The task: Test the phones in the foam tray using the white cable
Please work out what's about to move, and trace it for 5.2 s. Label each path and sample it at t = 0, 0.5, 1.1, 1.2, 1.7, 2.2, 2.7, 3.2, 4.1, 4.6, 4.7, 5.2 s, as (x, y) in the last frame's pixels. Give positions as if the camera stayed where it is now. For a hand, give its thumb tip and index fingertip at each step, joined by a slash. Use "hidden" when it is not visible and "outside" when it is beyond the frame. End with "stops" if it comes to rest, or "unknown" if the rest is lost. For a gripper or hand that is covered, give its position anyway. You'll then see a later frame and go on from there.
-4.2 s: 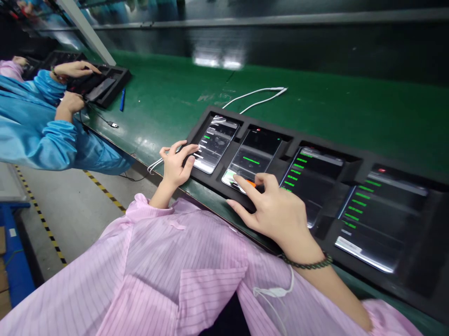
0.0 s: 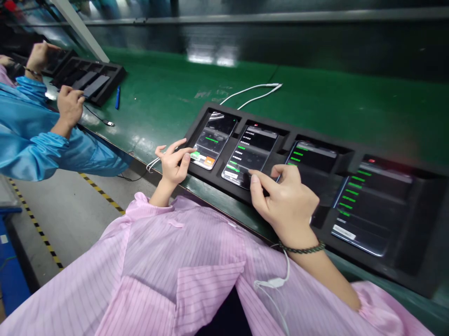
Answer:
black smartphone: (309, 175) (309, 175) (309, 175) (309, 175) (309, 175) (309, 175) (309, 175) (309, 188) (325, 220) (298, 191) (298, 192) (302, 196)
white earphone cable: (276, 282) (276, 282) (276, 282) (276, 282) (276, 282) (276, 282) (300, 317) outside (295, 295) (293, 289) (294, 291) (296, 294)
left hand: (186, 152)/(195, 152) (185, 152)/(194, 153) (185, 151)/(193, 153) (185, 151)/(193, 153) (185, 150)/(192, 153) (200, 161)/(204, 157) (322, 200)/(337, 156) (332, 197)/(322, 154) (280, 241)/(266, 236) (277, 225)/(262, 224) (278, 225)/(262, 224) (282, 223)/(265, 225)
right hand: (256, 175)/(251, 172) (325, 200)/(315, 193) (314, 205)/(305, 196) (315, 206)/(304, 196) (309, 206)/(298, 199) (333, 206)/(321, 204) (434, 281)/(439, 243) outside/(434, 304) (383, 177)/(311, 169) (302, 152)/(309, 166) (302, 153)/(311, 168) (300, 156)/(308, 168)

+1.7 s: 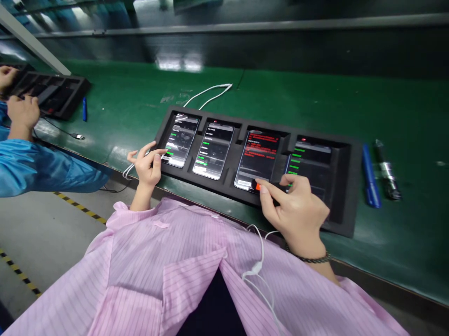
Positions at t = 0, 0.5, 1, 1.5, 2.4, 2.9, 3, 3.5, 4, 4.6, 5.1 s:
black smartphone: (257, 161) (257, 161) (257, 161) (259, 168) (258, 184) (252, 171) (252, 171) (252, 173) (248, 179) (251, 178) (253, 177)
white earphone cable: (257, 266) (257, 266) (276, 283) (300, 295) (270, 269) (270, 264) (271, 265) (273, 268) (271, 269) (262, 267) (262, 274)
left hand: (156, 153)/(166, 155) (170, 161)/(176, 157) (274, 178)/(277, 140) (280, 174)/(268, 140) (242, 218)/(234, 217) (242, 206)/(232, 208) (242, 206)/(232, 208) (245, 203)/(235, 208) (234, 214)/(229, 211) (247, 207)/(233, 220) (250, 208)/(231, 216)
right hand: (263, 185)/(258, 181) (279, 181)/(274, 181) (345, 223)/(345, 194) (346, 273)/(344, 240) (293, 152)/(259, 154) (254, 141)/(264, 152) (254, 142)/(265, 153) (253, 144)/(264, 154) (250, 147)/(261, 163) (251, 143)/(262, 161) (255, 141)/(263, 160)

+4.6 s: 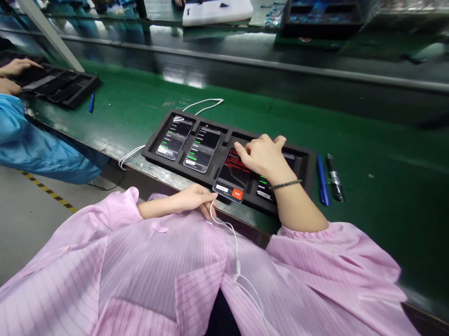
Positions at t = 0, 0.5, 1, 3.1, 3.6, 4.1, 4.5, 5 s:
black smartphone: (270, 183) (270, 183) (270, 183) (270, 183) (270, 183) (270, 183) (270, 183) (280, 173)
white earphone cable: (236, 252) (237, 254) (230, 267) hidden (213, 203) (214, 245) stops
left hand: (228, 195)/(215, 208) (230, 196)/(214, 204) (220, 268)/(224, 294) unknown
right hand: (236, 145)/(244, 163) (240, 144)/(246, 162) (320, 127)/(284, 136) (340, 135)/(305, 142) (304, 146)/(304, 163) (310, 168)/(310, 163) (304, 170)/(297, 168) (303, 155)/(294, 168)

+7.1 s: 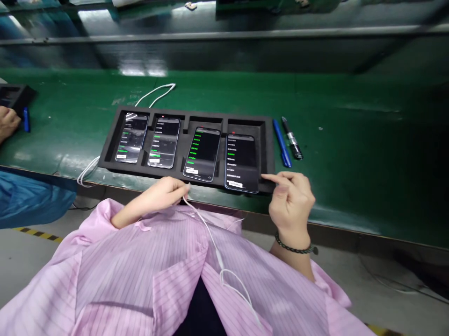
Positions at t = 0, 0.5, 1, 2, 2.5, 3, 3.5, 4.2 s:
black smartphone: (241, 162) (241, 162) (241, 162) (243, 163) (242, 167) (235, 151) stops
white earphone cable: (218, 254) (225, 257) (229, 256) (230, 257) (231, 251) (241, 254) (232, 243) (226, 245)
left hand: (194, 190)/(183, 205) (239, 198)/(230, 211) (239, 196)/(232, 211) (234, 195)/(233, 207) (238, 196)/(232, 206) (231, 177)/(230, 186) (225, 187)/(218, 201) (228, 246)/(224, 263)
right hand: (278, 187)/(257, 180) (259, 185)/(241, 169) (270, 176)/(245, 159) (262, 131)/(248, 139) (260, 130)/(243, 140) unknown

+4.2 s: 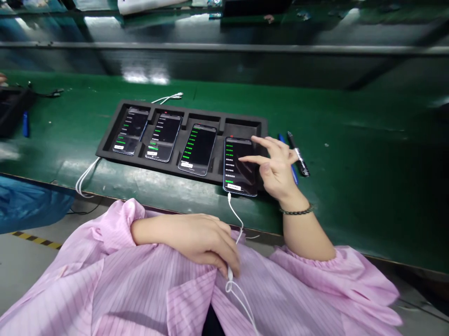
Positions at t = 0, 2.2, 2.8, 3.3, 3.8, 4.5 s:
white earphone cable: (231, 267) hidden (215, 263) (218, 265) (213, 284) (234, 234)
right hand: (263, 165)/(239, 162) (263, 130)/(248, 136) (253, 127)/(241, 142) (268, 130)/(248, 135) (283, 140)/(257, 140) (289, 141)/(265, 139)

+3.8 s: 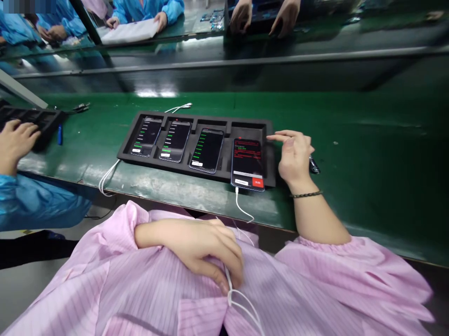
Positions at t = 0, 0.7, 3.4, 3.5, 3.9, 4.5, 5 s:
white earphone cable: (228, 273) (246, 223) (182, 214) (182, 214) (182, 214) (205, 232) (216, 242)
left hand: (243, 296)/(228, 302) outside (168, 185)/(166, 186) (171, 184)/(170, 185) (207, 192)/(198, 193) (243, 191)/(228, 202) (245, 194)/(230, 202)

